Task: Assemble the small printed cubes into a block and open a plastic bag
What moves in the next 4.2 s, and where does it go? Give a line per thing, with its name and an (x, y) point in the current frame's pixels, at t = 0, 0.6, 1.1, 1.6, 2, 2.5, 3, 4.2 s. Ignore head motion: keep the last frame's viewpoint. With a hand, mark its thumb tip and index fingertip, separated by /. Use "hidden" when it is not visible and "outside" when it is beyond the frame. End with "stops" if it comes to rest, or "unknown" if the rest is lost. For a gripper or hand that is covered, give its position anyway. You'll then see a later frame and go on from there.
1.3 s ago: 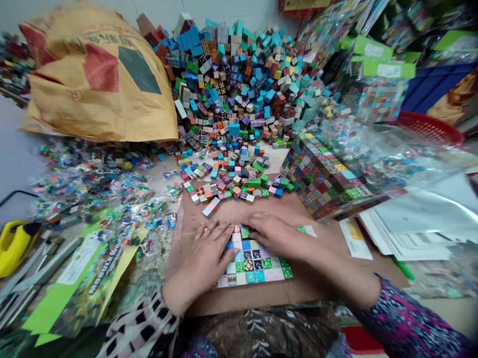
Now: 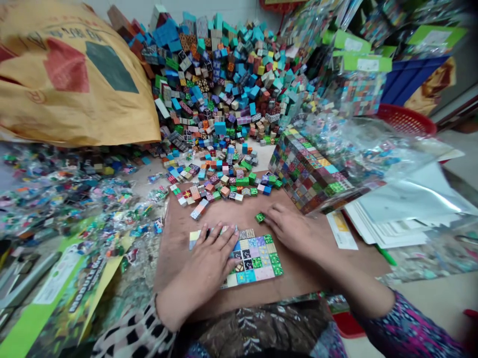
green patterned cube: (261, 217) (243, 222) (248, 215) (255, 214) (258, 212) (252, 215) (246, 218) (247, 218)
right hand: (269, 218)/(264, 221) (253, 221)/(243, 221) (250, 216)/(251, 218) (255, 219)/(255, 215) (255, 216)/(254, 212) (248, 217)/(246, 219) (250, 212)/(243, 211) (258, 215)/(247, 207)

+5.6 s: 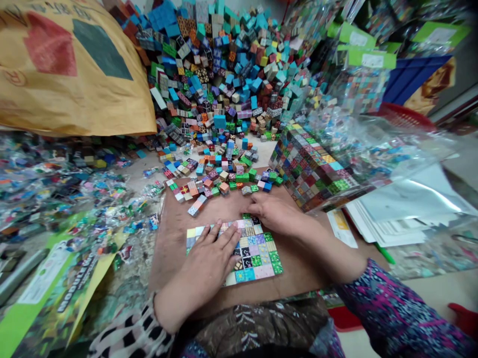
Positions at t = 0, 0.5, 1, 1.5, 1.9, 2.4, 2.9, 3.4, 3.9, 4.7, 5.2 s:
green patterned cube: (246, 216) (246, 213) (264, 198) (255, 191) (255, 192) (255, 193) (255, 194) (253, 194) (266, 197) (263, 219) (263, 218)
gray patterned cube: hidden hidden (246, 189) (246, 189) (246, 191) (248, 198) (249, 198) (248, 197) (264, 204) (265, 227) (264, 227)
left hand: (236, 256)/(240, 232) (237, 255)/(241, 232) (236, 255)/(240, 232) (236, 255)/(240, 232) (236, 256)/(239, 232) (235, 256)/(240, 232) (237, 255)/(240, 232) (237, 256)/(240, 232) (237, 255)/(240, 233) (237, 256)/(240, 232) (193, 248)/(186, 223)
right hand: (253, 212)/(239, 215) (253, 209)/(247, 215) (267, 202)/(268, 202) (257, 198)/(252, 184) (252, 198)/(247, 186) (257, 198)/(248, 193) (267, 196)/(265, 191) (247, 199)/(255, 193) (266, 207)/(262, 197) (270, 226)/(257, 212) (270, 223)/(265, 211)

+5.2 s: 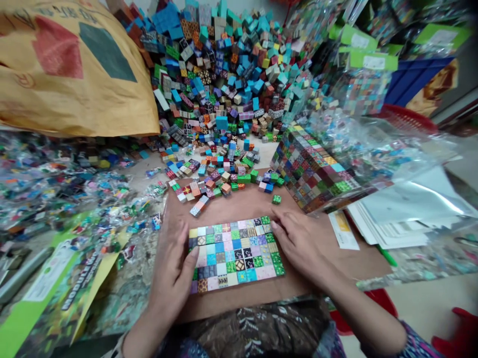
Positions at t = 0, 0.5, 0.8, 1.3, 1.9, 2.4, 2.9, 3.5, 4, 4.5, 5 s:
left hand: (196, 248)/(190, 223) (193, 248)/(186, 229) (189, 253)/(187, 233) (211, 262)/(213, 236) (214, 266)/(213, 235) stops
right hand: (273, 225)/(268, 213) (259, 248)/(266, 218) (264, 250)/(269, 219) (227, 298)/(212, 244) (222, 284)/(206, 242) stops

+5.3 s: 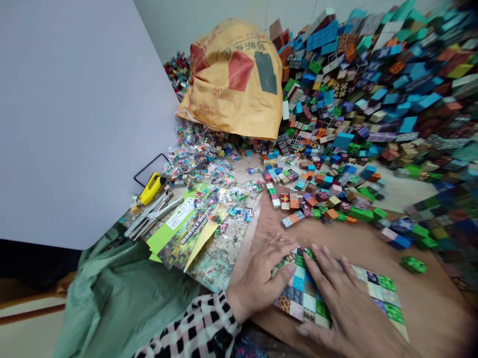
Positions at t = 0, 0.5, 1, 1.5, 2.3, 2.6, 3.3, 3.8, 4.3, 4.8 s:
left hand: (297, 269)/(302, 246) (298, 283)/(305, 257) (337, 340)/(347, 309) (333, 333)/(341, 301) (290, 259)/(285, 234) (289, 257)/(281, 232) (344, 355)/(349, 266) (342, 350)/(357, 270) (344, 349)/(364, 273) (340, 349)/(347, 261)
right hand: (297, 314)/(305, 257) (358, 294)/(359, 249) (345, 277)/(327, 253) (385, 279)/(363, 245) (396, 301)/(404, 265) (368, 306)/(391, 272) (366, 355)/(359, 269) outside/(364, 266) outside/(367, 268) outside/(360, 266)

